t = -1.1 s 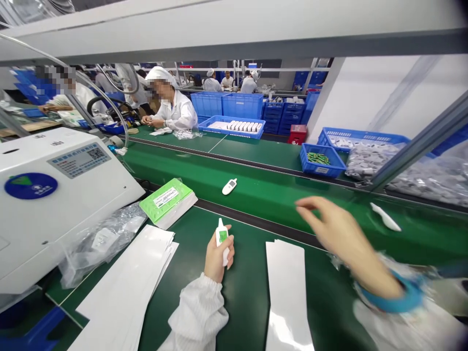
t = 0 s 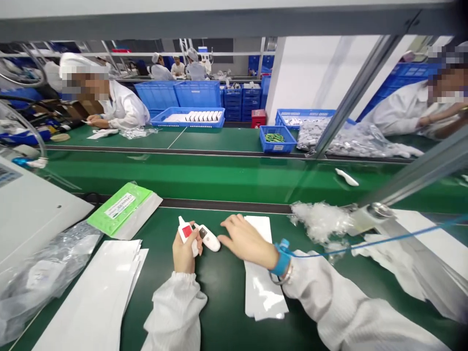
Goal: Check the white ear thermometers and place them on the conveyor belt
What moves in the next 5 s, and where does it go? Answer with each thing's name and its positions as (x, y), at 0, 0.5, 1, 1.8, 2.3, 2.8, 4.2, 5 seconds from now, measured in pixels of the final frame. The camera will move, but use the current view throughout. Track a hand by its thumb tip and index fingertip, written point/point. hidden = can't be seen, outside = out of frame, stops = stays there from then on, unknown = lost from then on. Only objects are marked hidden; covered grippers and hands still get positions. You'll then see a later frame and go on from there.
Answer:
white ear thermometer: (188, 235) (247, 247) (245, 241) (243, 243) (260, 248) (263, 249) (232, 249) (241, 174)
left hand: (202, 228)/(194, 222) (249, 247)/(242, 242) (250, 243)/(243, 242) (253, 243)/(247, 238) (280, 268)/(265, 237) (281, 267)/(266, 240) (257, 254)/(257, 260) (212, 235)/(202, 231)
right hand: (221, 236)/(222, 231) (266, 265)/(262, 261) (260, 258)/(257, 263) (255, 270)/(258, 275) (260, 248)/(262, 254) (261, 247)/(263, 253) (238, 230)/(233, 227) (238, 169)/(241, 169)

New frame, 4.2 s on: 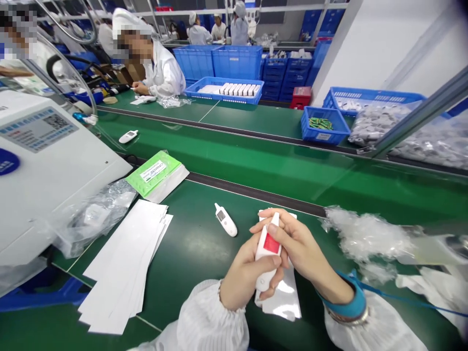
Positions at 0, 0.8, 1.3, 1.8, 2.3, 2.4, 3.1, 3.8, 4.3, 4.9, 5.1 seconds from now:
white ear thermometer: (268, 253) (279, 160) (309, 169) (465, 189) stops
white ear thermometer: (226, 220) (221, 218) (224, 209) (241, 212) (243, 215) (245, 216) (268, 224) (269, 224) (281, 230) (291, 244) (293, 245)
left hand: (285, 257)/(283, 262) (232, 218)/(223, 211) (229, 212)/(226, 214) (255, 215)/(236, 192) (261, 214)/(243, 197) (265, 216)/(246, 199) (280, 227)/(266, 210) (277, 228)/(266, 211) (298, 245)/(276, 207) (313, 260)/(290, 217) (315, 258)/(289, 216)
right hand: (266, 224)/(259, 219) (270, 154)/(273, 155) (275, 156)/(279, 153) (251, 207)/(254, 213) (337, 229)/(339, 224) (363, 218)/(364, 220) (289, 239)/(285, 237) (285, 247)/(284, 248) (287, 245)/(288, 252) (294, 236)/(294, 245) (293, 236)/(295, 245)

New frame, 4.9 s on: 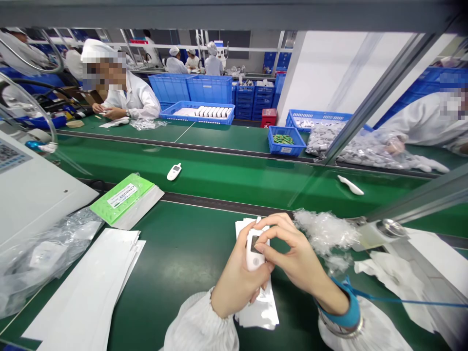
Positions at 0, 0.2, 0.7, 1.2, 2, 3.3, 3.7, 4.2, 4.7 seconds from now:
white ear thermometer: (255, 249) (256, 249) (259, 257) (258, 255) (270, 173) (313, 176) stops
white ear thermometer: (174, 172) (174, 172) (174, 172) (174, 172) (174, 172) (224, 227) (222, 231) (231, 234) (236, 235)
left hand: (276, 260)/(259, 225) (277, 259)/(258, 224) (262, 246)/(259, 223) (260, 246)/(255, 221) (187, 215)/(196, 214) (240, 230)/(230, 206) (238, 228)/(232, 216) (243, 230)/(235, 212) (246, 233)/(236, 223)
right hand: (259, 242)/(259, 250) (258, 242)/(260, 250) (261, 230)/(264, 217) (259, 225)/(255, 216) (264, 167)/(271, 165) (233, 223)/(240, 229) (276, 230)/(280, 239) (333, 220)/(340, 214) (254, 250)/(249, 249)

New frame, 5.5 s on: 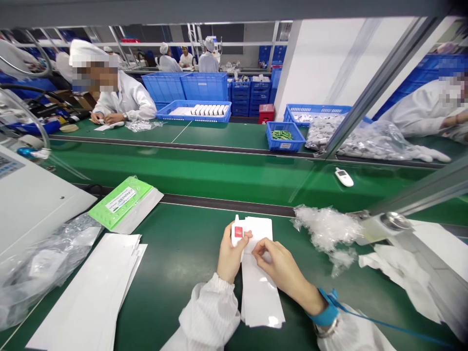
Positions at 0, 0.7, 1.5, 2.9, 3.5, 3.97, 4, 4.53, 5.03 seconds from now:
white ear thermometer: (238, 235) (251, 247) (253, 253) (252, 253) (253, 254) (257, 260) (257, 260) (254, 258) (249, 182)
left hand: (249, 234)/(239, 223) (271, 258)/(256, 227) (278, 263)/(260, 229) (274, 264)/(259, 229) (272, 259)/(260, 227) (264, 255)/(263, 228) (265, 257)/(264, 229) (250, 234)/(263, 232) (224, 223)/(222, 214)
right hand: (257, 256)/(254, 255) (255, 245)/(256, 251) (259, 244)/(259, 251) (258, 245)/(259, 251) (258, 245)/(263, 246) (245, 256)/(247, 216) (245, 254)/(247, 219) (255, 226)/(247, 216) (245, 173)/(242, 182)

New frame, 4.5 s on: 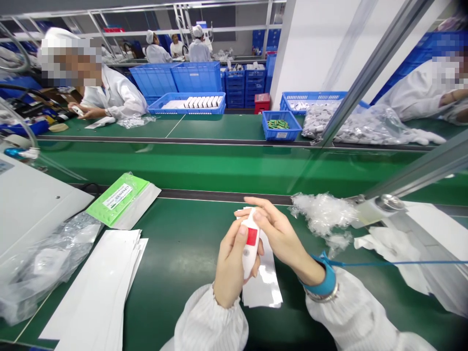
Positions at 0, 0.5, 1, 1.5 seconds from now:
white ear thermometer: (250, 245) (245, 173) (261, 164) (290, 156)
left hand: (246, 223)/(258, 220) (221, 215)/(219, 206) (232, 222)/(236, 213) (249, 223)/(243, 210)
right hand: (250, 215)/(243, 206) (241, 164)/(238, 173) (238, 140)/(239, 134) (265, 221)/(264, 208)

